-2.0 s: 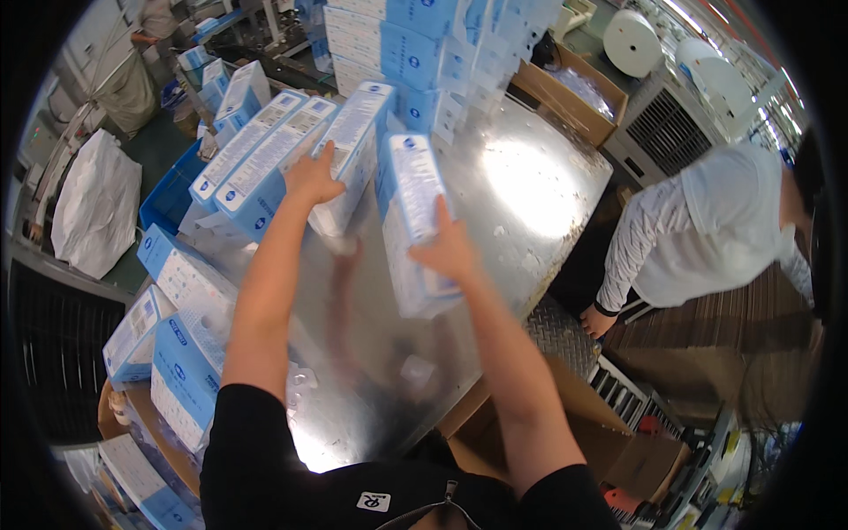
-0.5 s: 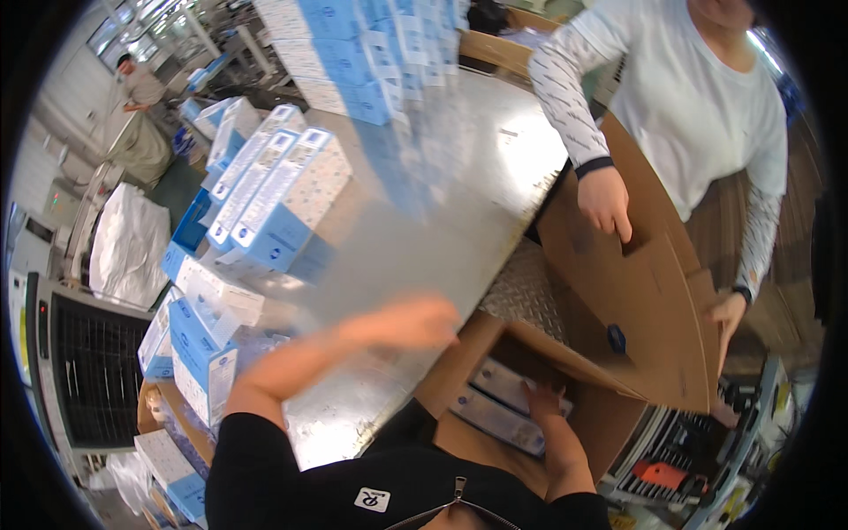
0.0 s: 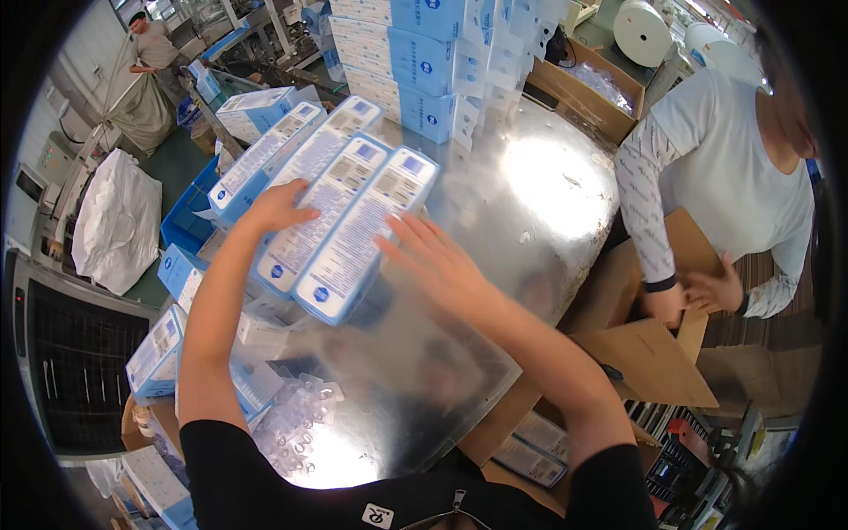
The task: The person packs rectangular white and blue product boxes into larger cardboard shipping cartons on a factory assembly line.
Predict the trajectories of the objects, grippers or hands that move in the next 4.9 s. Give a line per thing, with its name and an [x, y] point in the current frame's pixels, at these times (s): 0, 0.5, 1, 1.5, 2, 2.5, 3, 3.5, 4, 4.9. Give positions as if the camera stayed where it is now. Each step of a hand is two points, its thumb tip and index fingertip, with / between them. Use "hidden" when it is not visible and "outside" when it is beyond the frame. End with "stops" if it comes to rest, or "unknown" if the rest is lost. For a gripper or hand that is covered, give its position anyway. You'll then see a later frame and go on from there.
white and blue product box: [368, 232] [377, 297] [671, 428] [635, 457] [535, 479] stops
white and blue product box: [322, 212] [351, 202] [415, 204] hidden hidden hidden hidden hidden hidden hidden
white and blue product box: [248, 382] [248, 382] [248, 382] [248, 382] [248, 382] [248, 382] [248, 382] [248, 382] [248, 382] [227, 453]
bunch of clear plastic hooks: hidden hidden hidden hidden hidden [296, 426] [505, 443] [541, 442] [518, 420] hidden
left hand: [321, 210]/[307, 182] [367, 226]/[370, 169] [441, 329]/[422, 266] [552, 461]/[556, 443] [407, 443]/[406, 430] [302, 418]/[296, 417] [495, 461]/[501, 442] [520, 450]/[526, 444] [262, 324]/[234, 289] [235, 463]/[246, 426]
right hand: [425, 275]/[396, 247] [376, 340]/[336, 332] [652, 502]/[679, 463] [621, 509]/[638, 490] [548, 447]/[552, 422] [341, 375]/[325, 364] [505, 448]/[506, 449] [547, 451]/[546, 446] [514, 410]/[517, 414] [340, 482]/[336, 477]

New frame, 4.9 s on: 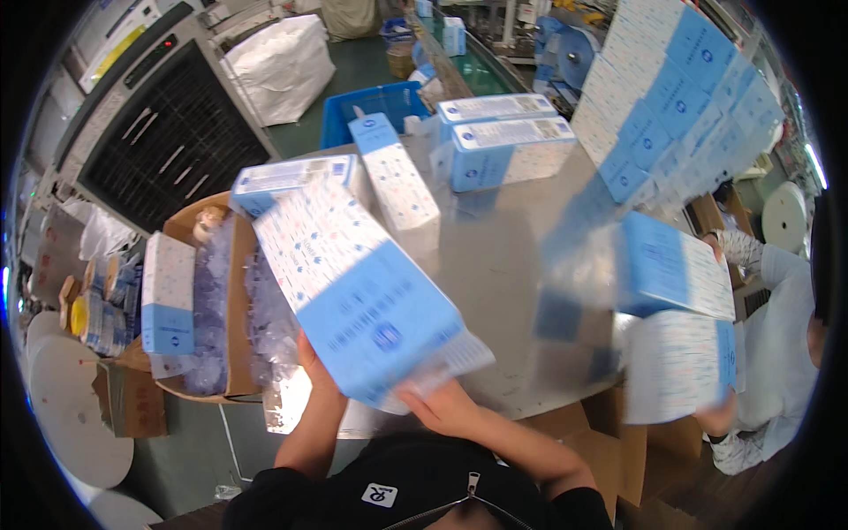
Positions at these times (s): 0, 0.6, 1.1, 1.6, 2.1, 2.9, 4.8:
white and blue product box: [358, 291] [570, 381] [572, 384] outside [588, 500] [588, 512] hidden
white and blue product box: [511, 151] [511, 151] [534, 220] [612, 453] [530, 491] [544, 512] hidden
brown cardboard carton: [570, 457] [570, 457] [570, 457] [570, 457] [570, 457] [574, 527] outside
left hand: [308, 313]/[338, 292] [556, 209]/[557, 178] [500, 229]/[530, 192] [543, 450]/[584, 438] [515, 480]/[535, 486] [556, 505]/[567, 499] outside
right hand: [406, 388]/[402, 382] [549, 407]/[559, 351] [550, 392]/[538, 366] outside [541, 524]/[569, 507] outside outside

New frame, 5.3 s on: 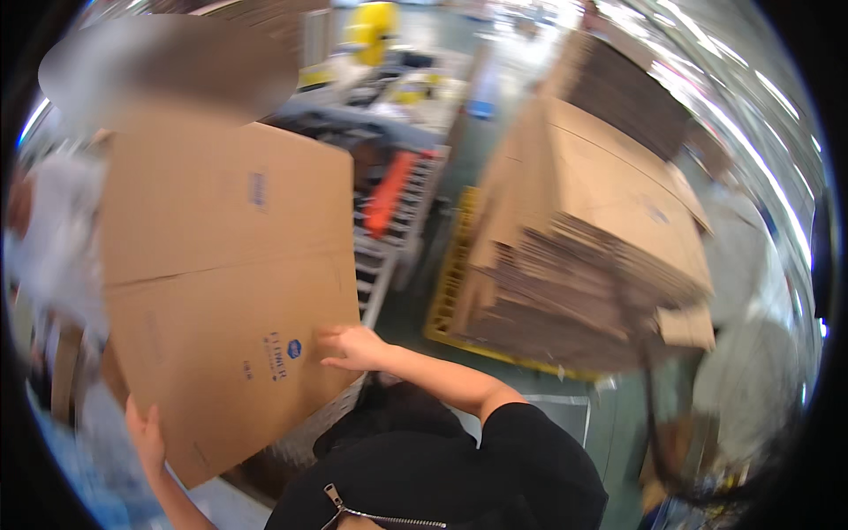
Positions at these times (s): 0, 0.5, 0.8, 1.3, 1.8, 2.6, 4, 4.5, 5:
brown cardboard carton: [232, 285] [239, 357] [206, 433] [219, 425] [291, 339] [261, 398] [276, 423] stops
white and blue product box: hidden hidden hidden hidden hidden hidden [268, 438] [304, 430] [304, 430]
white and blue product box: hidden hidden hidden hidden hidden hidden [283, 263] [285, 416] [291, 399]
left hand: [157, 408]/[148, 387] [215, 472]/[212, 468] [178, 520]/[173, 517] [236, 488]/[185, 474] [274, 438]/[268, 428] [280, 460]/[274, 466] [286, 458]/[249, 419] [292, 468]/[278, 450] outside
right hand: [325, 354]/[312, 318] [278, 346]/[269, 332] [276, 412]/[269, 385] [173, 378]/[186, 357] [350, 247]/[343, 265] [309, 339]/[292, 331] [310, 257]/[302, 259] [298, 391]/[282, 409] [185, 529]/[160, 529]

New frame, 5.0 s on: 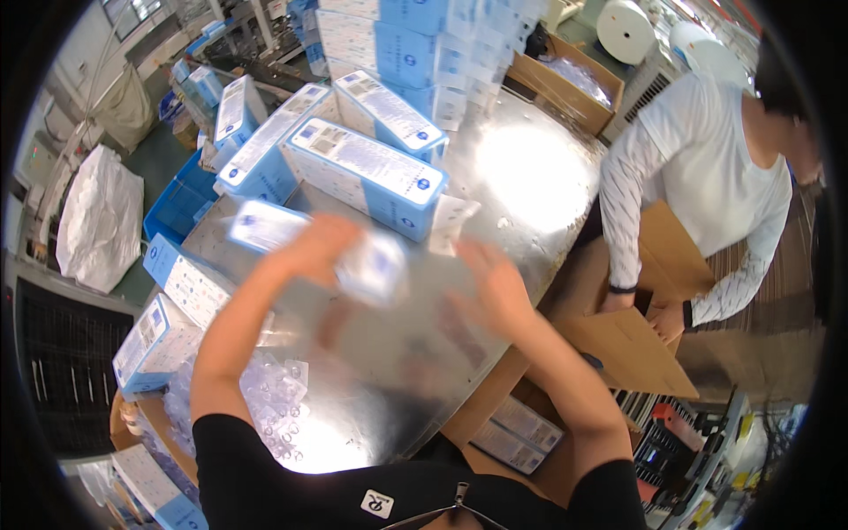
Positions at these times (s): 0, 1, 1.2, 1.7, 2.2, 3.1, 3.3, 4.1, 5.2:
white and blue product box: [318, 249] [513, 442] [677, 486] [544, 430] [519, 470] stops
white and blue product box: [364, 175] [428, 250] [572, 368] hidden hidden hidden hidden hidden hidden
bunch of clear plastic hooks: hidden hidden hidden hidden hidden [474, 445] [532, 421] [542, 429] hidden
white and blue product box: [189, 281] [189, 281] [189, 281] [189, 281] [189, 281] [189, 281] [189, 281] [189, 281] [421, 381]
left hand: [335, 281]/[360, 244] [390, 282]/[421, 227] [505, 410]/[531, 340] [520, 426]/[526, 408] [318, 399]/[315, 373] [452, 455]/[458, 428] [483, 465]/[496, 445] [247, 348]/[263, 317] [302, 223]/[299, 157]
right hand: [453, 291]/[456, 246] [561, 452]/[593, 402] [657, 508]/[668, 482] [576, 469]/[588, 449] [511, 434]/[514, 407] [494, 448]/[496, 448] [528, 426]/[527, 429] [543, 425]/[543, 417] [418, 402]/[400, 355]

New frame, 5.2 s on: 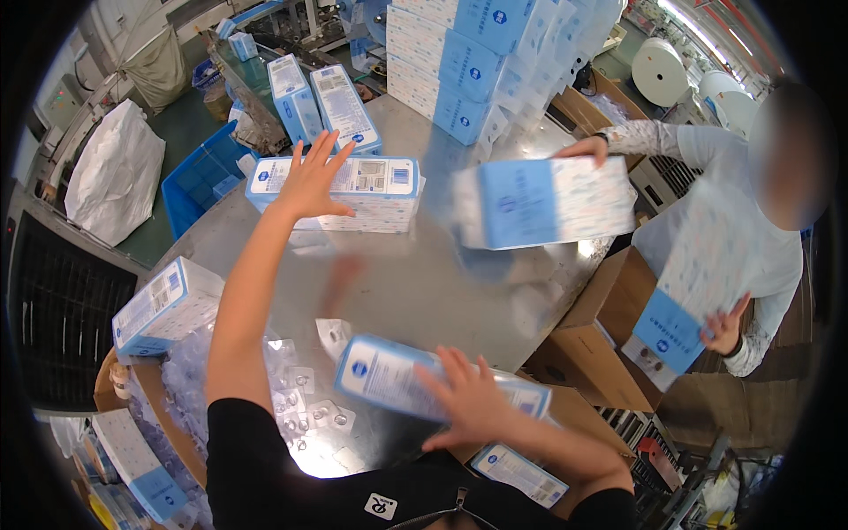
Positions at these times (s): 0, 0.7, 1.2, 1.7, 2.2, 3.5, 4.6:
brown cardboard carton: [550, 450] [550, 450] [550, 450] [545, 470] [564, 471] [635, 478] hidden
white and blue product box: [521, 476] [521, 476] [521, 476] [517, 493] hidden hidden hidden
white and blue product box: [437, 384] [626, 425] [627, 441] [547, 430] [573, 444] hidden hidden
white and blue product box: [338, 189] [487, 314] [523, 416] [538, 465] [566, 470] hidden hidden
left hand: [345, 214]/[352, 149] [426, 343]/[440, 278] [527, 465]/[536, 449] [492, 431]/[490, 407] [567, 466]/[584, 453] [635, 455]/[629, 443] [611, 423]/[623, 414]
right hand: [441, 403]/[430, 354] [605, 525]/[633, 488] [592, 517]/[622, 489] [584, 493]/[611, 479] [556, 501]/[590, 485] [555, 520]/[555, 519] outside

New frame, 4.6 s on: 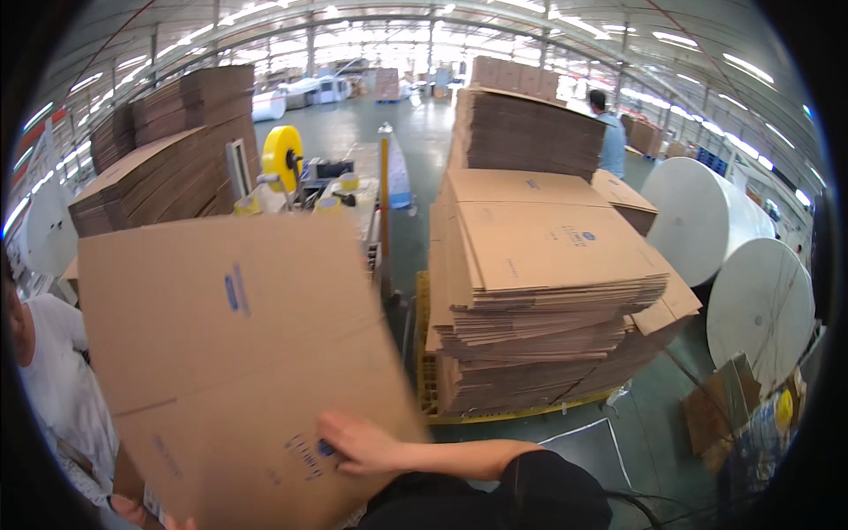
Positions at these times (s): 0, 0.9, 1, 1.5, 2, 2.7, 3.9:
brown cardboard carton: [245, 371] [212, 483] [237, 498] outside [274, 450] [283, 478] outside
right hand: [343, 462]/[323, 431] outside/[298, 521] outside [253, 516]/[247, 489] [328, 367]/[322, 383] [300, 413]/[292, 417] unknown

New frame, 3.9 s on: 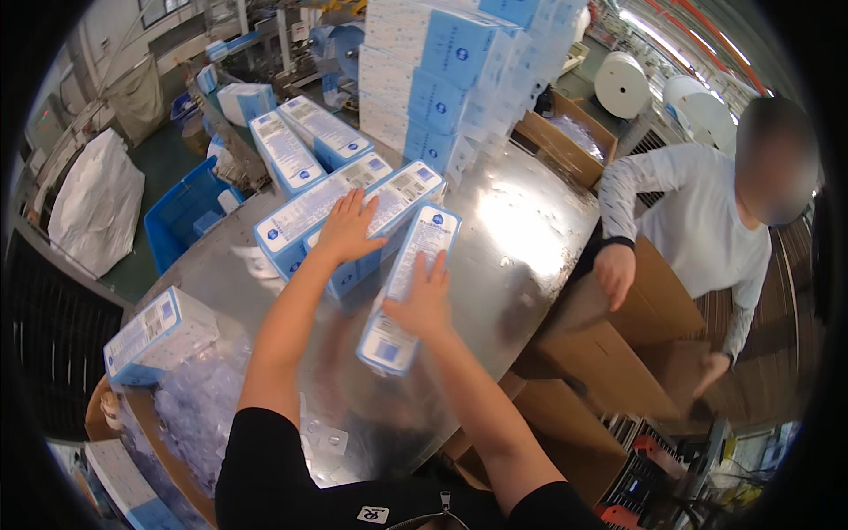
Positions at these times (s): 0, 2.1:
white and blue product box: [318, 208] [429, 397]
white and blue product box: [286, 155] [363, 268]
left hand: [374, 238]/[373, 196] [398, 261]/[394, 231]
right hand: [389, 304]/[432, 259] [455, 398]/[444, 356]

